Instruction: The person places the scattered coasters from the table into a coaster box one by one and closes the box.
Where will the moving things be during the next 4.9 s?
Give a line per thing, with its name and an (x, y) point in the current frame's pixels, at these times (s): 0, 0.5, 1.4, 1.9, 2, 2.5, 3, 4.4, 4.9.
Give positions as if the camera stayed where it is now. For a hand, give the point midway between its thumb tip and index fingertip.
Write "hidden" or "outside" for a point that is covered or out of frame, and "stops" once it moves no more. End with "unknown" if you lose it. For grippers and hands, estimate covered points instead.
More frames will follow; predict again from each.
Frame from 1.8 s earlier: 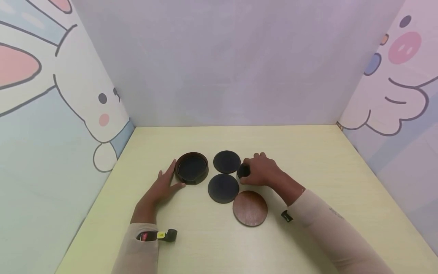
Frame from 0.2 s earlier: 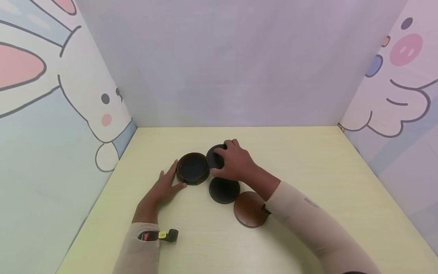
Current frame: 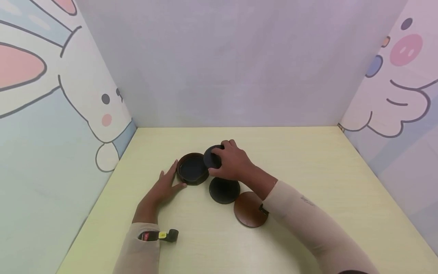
black round coaster: (216, 158) (209, 160) (194, 163) (192, 167) stops
right hand: (211, 161) (203, 162) (188, 164) (184, 168) (183, 169) (185, 160) (202, 151) (220, 159) (219, 161)

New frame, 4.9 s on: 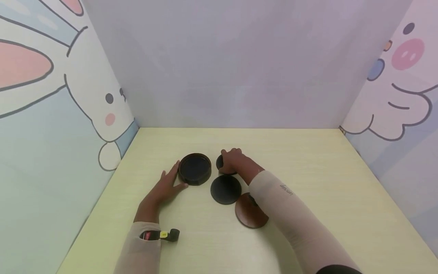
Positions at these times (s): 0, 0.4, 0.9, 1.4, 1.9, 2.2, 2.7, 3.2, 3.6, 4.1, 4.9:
black round coaster: (229, 164) (229, 163) (229, 162) (228, 161) (228, 157) (227, 156) (220, 153) (209, 154) (204, 158) (197, 162) (194, 165)
right hand: (221, 162) (222, 160) (221, 160) (221, 160) (221, 156) (220, 155) (213, 152) (203, 155) (197, 159) (190, 163) (187, 167)

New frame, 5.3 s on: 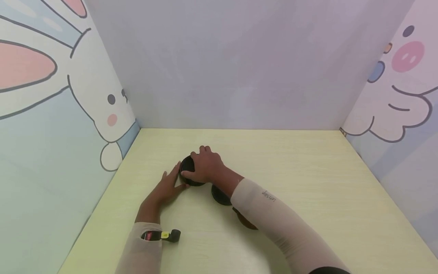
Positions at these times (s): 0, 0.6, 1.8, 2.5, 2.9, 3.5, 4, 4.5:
right hand: (187, 166) (194, 164) (202, 166) (212, 178) (215, 183) (216, 196) stops

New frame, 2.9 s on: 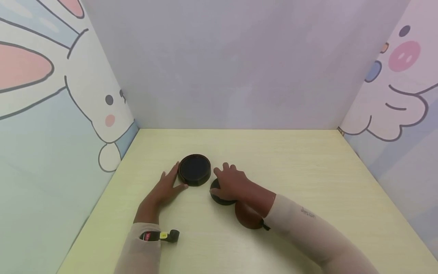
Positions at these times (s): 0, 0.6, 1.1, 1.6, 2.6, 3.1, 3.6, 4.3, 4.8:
black round coaster: (225, 191) (224, 190) (225, 191) (224, 190) (224, 184) (222, 173) (215, 166) (205, 162) (198, 165)
right hand: (213, 183) (214, 196) (216, 199) (216, 198) (217, 189) (214, 175) (208, 167) (197, 165) (191, 169)

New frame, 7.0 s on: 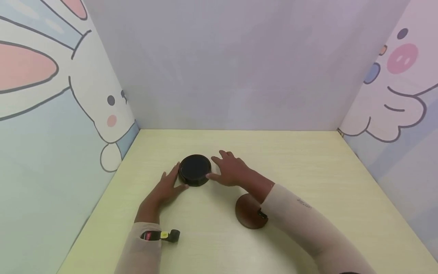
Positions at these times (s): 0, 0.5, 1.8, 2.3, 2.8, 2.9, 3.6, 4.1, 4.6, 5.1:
brown round box lid: (252, 211) (252, 211) (254, 210) (254, 209) (248, 205) (247, 203) (244, 186) (239, 177) (228, 171) (214, 168)
right hand: (209, 168) (224, 183) (247, 216) (248, 216) (243, 213) (242, 211) (238, 191) (232, 180) (219, 174) (204, 170)

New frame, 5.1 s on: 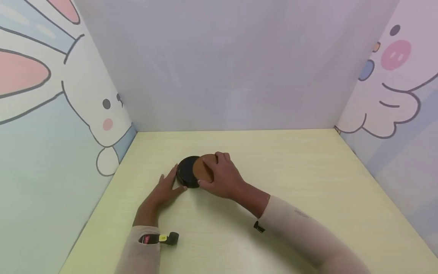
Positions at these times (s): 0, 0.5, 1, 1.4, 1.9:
brown round box lid: (209, 170) (201, 167) (195, 169) stops
right hand: (200, 171) (192, 168) (185, 168) stops

